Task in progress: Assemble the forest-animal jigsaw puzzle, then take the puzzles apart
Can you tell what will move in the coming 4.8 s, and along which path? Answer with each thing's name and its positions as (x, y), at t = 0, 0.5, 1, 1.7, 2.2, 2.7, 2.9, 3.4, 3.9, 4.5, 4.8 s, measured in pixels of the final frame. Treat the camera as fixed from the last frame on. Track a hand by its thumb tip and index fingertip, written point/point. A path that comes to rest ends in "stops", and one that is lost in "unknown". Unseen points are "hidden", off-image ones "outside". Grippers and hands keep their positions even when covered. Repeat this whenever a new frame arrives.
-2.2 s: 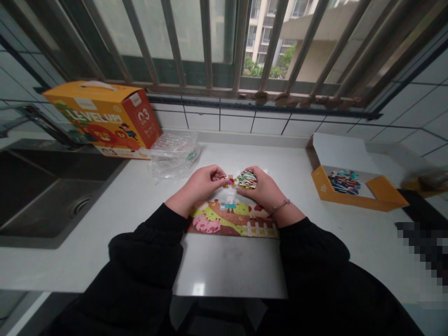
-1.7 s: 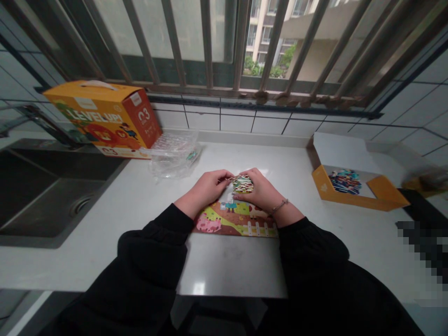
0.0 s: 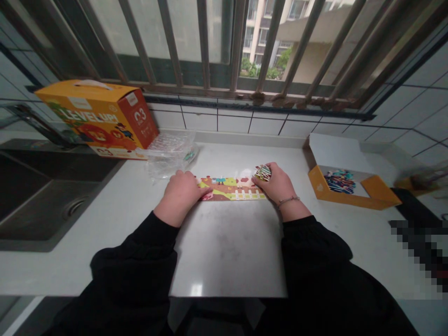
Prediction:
stack of jigsaw pieces: (262, 173) (264, 172) (264, 173) (264, 172) (266, 168) (247, 178) (250, 176) (241, 191) (240, 188) (240, 184) (241, 184)
assembled jigsaw section with path and fence: (228, 188) (227, 187) (228, 190) (224, 182) (225, 182) (225, 184) (227, 183) (220, 182) (220, 177) (229, 183) (233, 186)
right hand: (254, 179)/(263, 171) (255, 178)/(263, 171) (255, 178)/(264, 171) (255, 178)/(264, 171) (254, 172)/(265, 165) (239, 177)/(239, 172) (245, 171)/(246, 168) (231, 192)/(230, 186) (233, 187)/(227, 184) (235, 181)/(230, 173) (235, 181)/(232, 175)

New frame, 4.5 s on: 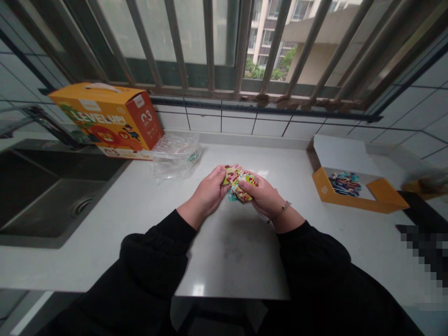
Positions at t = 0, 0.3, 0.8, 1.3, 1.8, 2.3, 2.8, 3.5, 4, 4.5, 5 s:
stack of jigsaw pieces: (244, 185) (244, 184) (259, 172) (262, 172) (255, 176) (257, 174) (246, 179) (238, 189) (235, 191) (236, 190) (242, 194)
assembled jigsaw section with path and fence: (233, 184) (237, 187) (244, 192) (238, 183) (234, 181) (232, 182) (249, 186) (275, 193) stops
left hand: (226, 166)/(230, 168) (233, 173)/(239, 174) (244, 188)/(229, 197) (231, 171)/(230, 176) (225, 168)/(228, 171) (221, 167)/(220, 168) (237, 182)/(235, 176) (231, 179)/(231, 177) (239, 210)/(239, 184) (241, 207)/(243, 184) (248, 211)/(250, 186)
right hand: (239, 182)/(234, 174) (239, 182)/(235, 176) (262, 161)/(256, 163) (272, 158)/(259, 159) (261, 164)/(249, 164) (259, 165)/(254, 163) (237, 180)/(244, 171) (229, 196)/(235, 182) (229, 215)/(234, 185) (227, 209)/(234, 181) (238, 201)/(238, 170)

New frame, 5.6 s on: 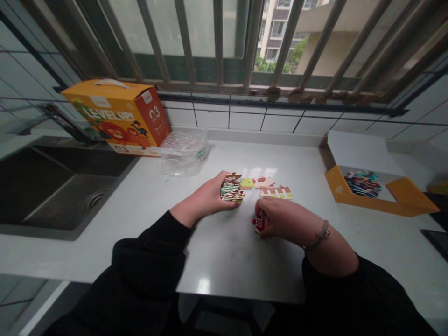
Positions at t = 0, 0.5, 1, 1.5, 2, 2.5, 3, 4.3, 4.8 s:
stack of jigsaw pieces: (231, 187) (236, 193) (240, 195) (237, 194) (221, 180) (223, 181) (224, 180) (228, 183) (228, 183)
assembled jigsaw section with path and fence: (266, 188) (266, 188) (266, 188) (253, 185) (261, 188) (259, 187) (254, 187) (258, 184) (257, 183)
dark red jigsaw piece: (260, 223) (252, 203) hidden hidden hidden hidden hidden hidden hidden
left hand: (238, 205)/(235, 182) (240, 220)/(240, 186) (243, 213)/(244, 189) (242, 211)/(243, 188) (232, 192)/(223, 175) (234, 194)/(225, 177) (233, 195)/(226, 176) (236, 197)/(230, 179) (236, 197)/(230, 179)
right hand: (264, 236)/(258, 218) (245, 209)/(248, 207) (251, 187)/(254, 182) (259, 183)/(257, 181) (265, 198)/(279, 191) (271, 188)/(277, 179) (261, 191)/(269, 188) (264, 184)/(267, 176) (260, 181)/(262, 183)

